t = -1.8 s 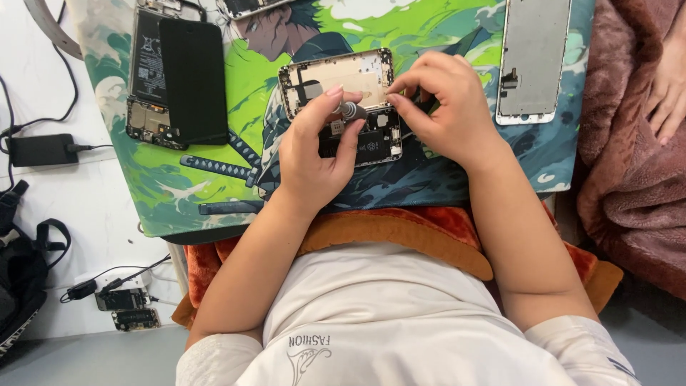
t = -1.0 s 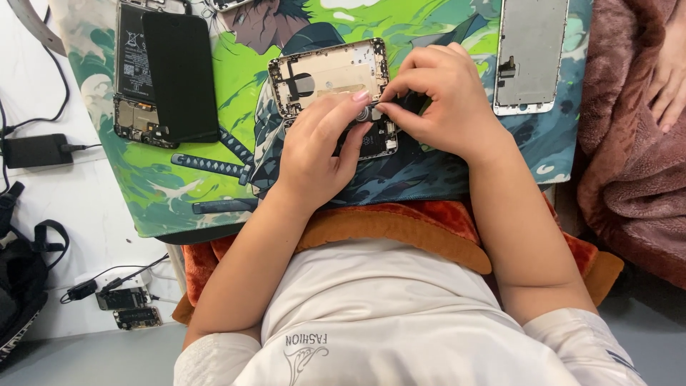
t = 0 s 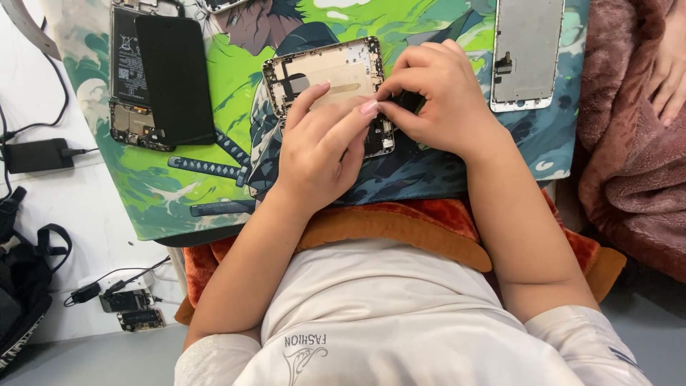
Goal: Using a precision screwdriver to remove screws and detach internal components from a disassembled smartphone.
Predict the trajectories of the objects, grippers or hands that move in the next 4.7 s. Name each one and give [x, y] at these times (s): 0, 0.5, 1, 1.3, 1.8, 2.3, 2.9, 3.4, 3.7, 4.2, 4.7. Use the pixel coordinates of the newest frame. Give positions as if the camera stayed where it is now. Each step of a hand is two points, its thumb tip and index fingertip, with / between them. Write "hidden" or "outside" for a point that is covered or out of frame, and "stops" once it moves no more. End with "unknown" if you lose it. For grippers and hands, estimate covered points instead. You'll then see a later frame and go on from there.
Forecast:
grey precision screwdriver: [359, 118] [354, 113] [348, 111] [345, 111] [334, 109] [335, 108] [337, 109] [338, 110] [338, 110] [357, 119] [374, 128]
left hand: [358, 122]/[373, 108] [352, 121]/[350, 100] [347, 119]/[331, 99] [351, 121]/[326, 100] [339, 119]/[307, 102] [341, 120]/[309, 101] [341, 120]/[312, 102] [342, 120]/[315, 102] [343, 120]/[319, 102] [371, 140]/[372, 127] [373, 134]/[375, 116]
right hand: [374, 101]/[381, 102] [373, 104]/[378, 104] [370, 112]/[372, 112] [369, 114]/[373, 112] [381, 91]/[378, 97] [377, 91]/[381, 90] [382, 85]/[383, 88] [373, 96]/[380, 95] [371, 102]/[379, 99] [372, 103]/[378, 104] [375, 102]/[381, 105]

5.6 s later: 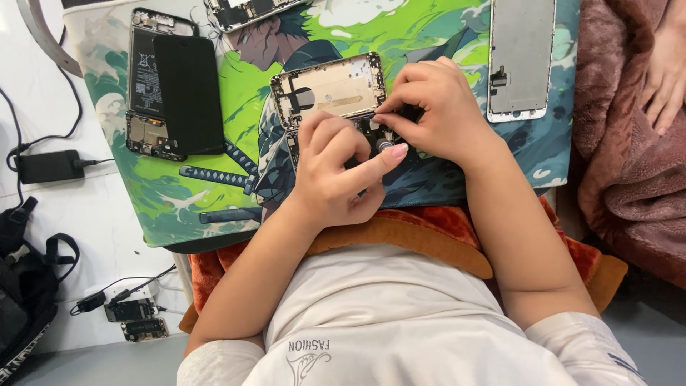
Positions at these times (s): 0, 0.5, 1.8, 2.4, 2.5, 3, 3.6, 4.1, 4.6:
left hand: [364, 163]/[403, 154] [372, 143]/[400, 134] [377, 141]/[392, 117] [378, 140]/[391, 116] [377, 140]/[392, 116] [379, 140]/[392, 117] [378, 140]/[391, 117] [378, 141]/[387, 115] [374, 139]/[376, 114]
right hand: [374, 114]/[383, 117] [377, 112]/[384, 117] [395, 173]/[401, 179] [395, 171]/[401, 175] [395, 171]/[401, 175] [394, 170]/[401, 175] [392, 176]/[399, 181] stops

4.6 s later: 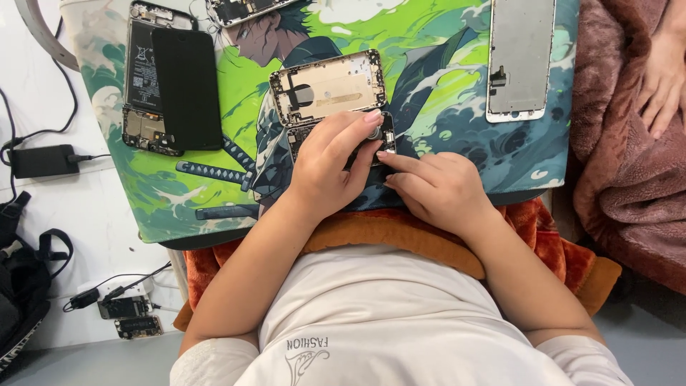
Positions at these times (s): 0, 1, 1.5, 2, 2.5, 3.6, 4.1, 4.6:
grey precision screwdriver: [374, 133] [364, 134] [378, 134] [392, 152] [396, 148] hidden hidden [376, 131]
left hand: [374, 138]/[377, 113] [374, 142]/[357, 112] [382, 138]/[382, 114] [392, 145]/[407, 124] [367, 164]/[411, 154] [389, 153]/[415, 134] [388, 145]/[405, 127] [379, 140]/[371, 108]
right hand: [391, 175]/[394, 179] [391, 137]/[387, 135] [400, 149]/[400, 153] [398, 154]/[403, 158] [402, 148]/[408, 160] [399, 146]/[402, 151] stops

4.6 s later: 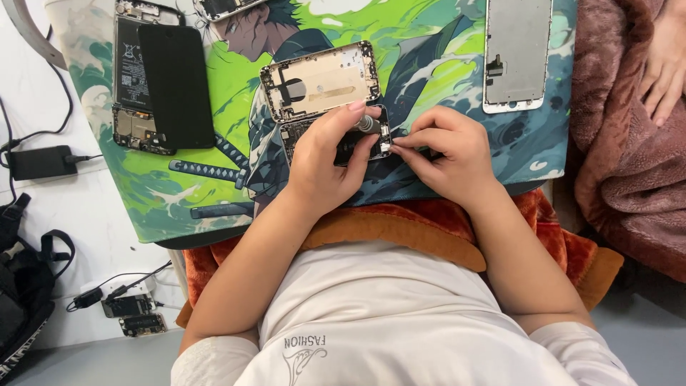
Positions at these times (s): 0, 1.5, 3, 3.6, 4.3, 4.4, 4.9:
grey precision screwdriver: [369, 124] [385, 135] hidden [380, 130] stops
left hand: [372, 134]/[362, 102] [383, 135]/[394, 110] [381, 137]/[391, 110] [378, 136]/[381, 109] [387, 146]/[376, 121] [384, 147]/[368, 118] [385, 145]/[374, 118]

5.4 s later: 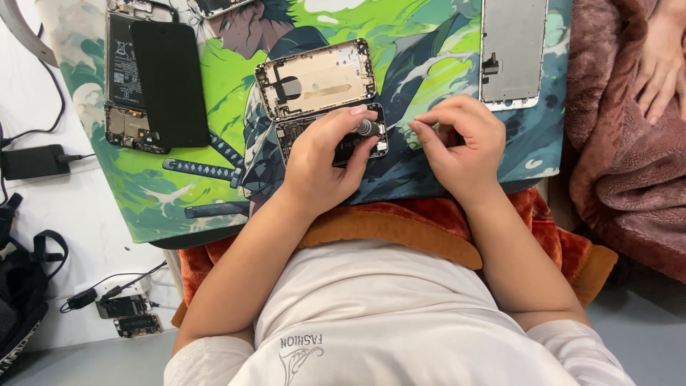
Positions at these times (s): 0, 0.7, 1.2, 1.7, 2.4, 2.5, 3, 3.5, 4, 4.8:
grey precision screwdriver: [369, 129] [377, 129] [387, 149] [390, 140] [384, 129] [383, 128] [379, 124] [361, 109] stops
left hand: [375, 136]/[363, 107] [380, 137]/[383, 107] [381, 163]/[412, 163] [370, 158]/[411, 144] [380, 134]/[396, 109] [375, 133]/[387, 104] [383, 131]/[386, 99] [368, 119]/[345, 83] stops
right hand: [416, 115]/[416, 115] [399, 128]/[397, 131] [396, 140]/[399, 149] [401, 132]/[408, 152] [393, 138]/[399, 147] [394, 139]/[398, 148] [392, 140]/[396, 149] [382, 142]/[397, 150] [390, 138]/[393, 145] [381, 141]/[397, 146]

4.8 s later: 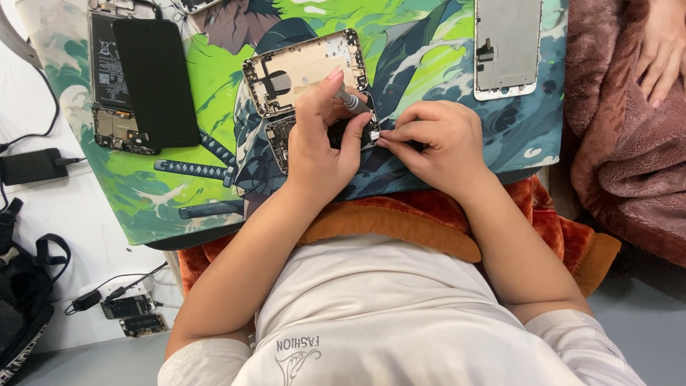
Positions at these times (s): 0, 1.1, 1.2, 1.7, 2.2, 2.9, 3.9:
grey precision screwdriver: [356, 105] [363, 122] [362, 120] [366, 128] [339, 106] [364, 106] hidden
left hand: [363, 115]/[339, 77] [374, 134]/[343, 99] [370, 132]/[338, 96] [376, 132]/[345, 112] [349, 111]/[330, 87] [369, 113]/[362, 82] [369, 118]/[379, 97]
right hand: [375, 134]/[391, 139] [390, 124]/[388, 129] [393, 125]/[391, 128] [392, 126]/[392, 127] [392, 122]/[389, 128] [384, 129]/[386, 133] [379, 133]/[390, 138]

